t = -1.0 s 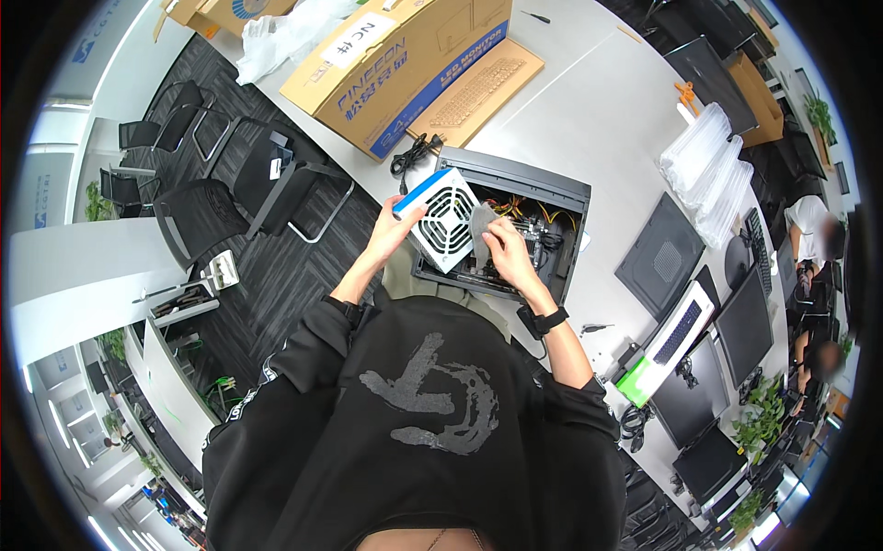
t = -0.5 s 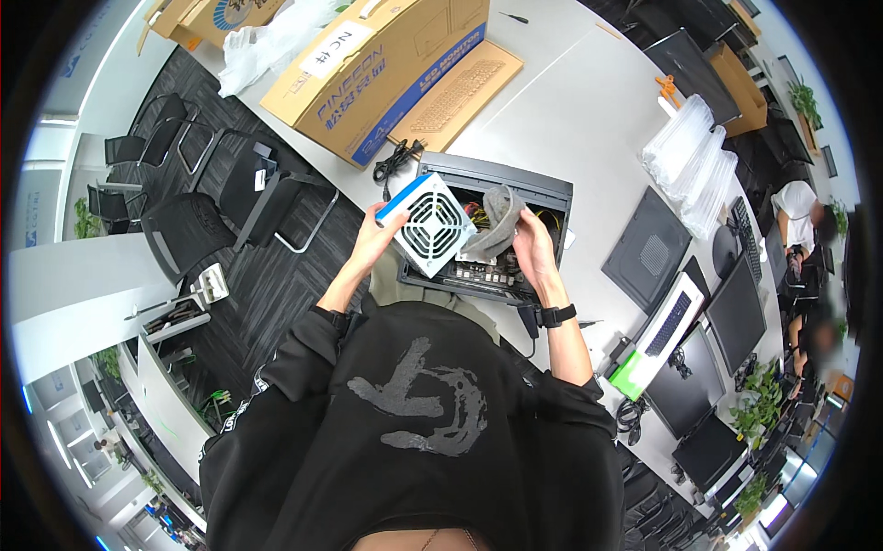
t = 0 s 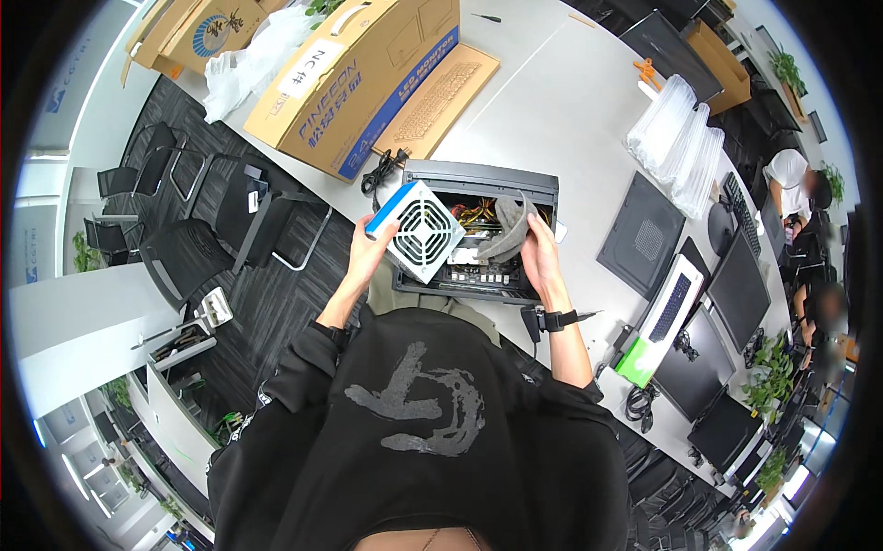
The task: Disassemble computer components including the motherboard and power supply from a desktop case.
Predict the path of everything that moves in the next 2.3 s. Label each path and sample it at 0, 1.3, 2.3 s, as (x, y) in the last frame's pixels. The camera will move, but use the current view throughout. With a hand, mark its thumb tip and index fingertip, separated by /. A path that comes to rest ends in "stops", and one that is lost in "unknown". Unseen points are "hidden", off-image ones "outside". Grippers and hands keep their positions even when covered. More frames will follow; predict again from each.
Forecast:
silver power supply with fan grille and blue edge: (418, 231) (417, 210) (404, 242)
grey cloth: (509, 230) (509, 266) (491, 266)
left hand: (395, 224)/(374, 216) (407, 189)/(376, 176) (376, 240)/(363, 235)
right hand: (532, 216)/(519, 205) (523, 257)/(513, 247) (492, 267)/(500, 279)

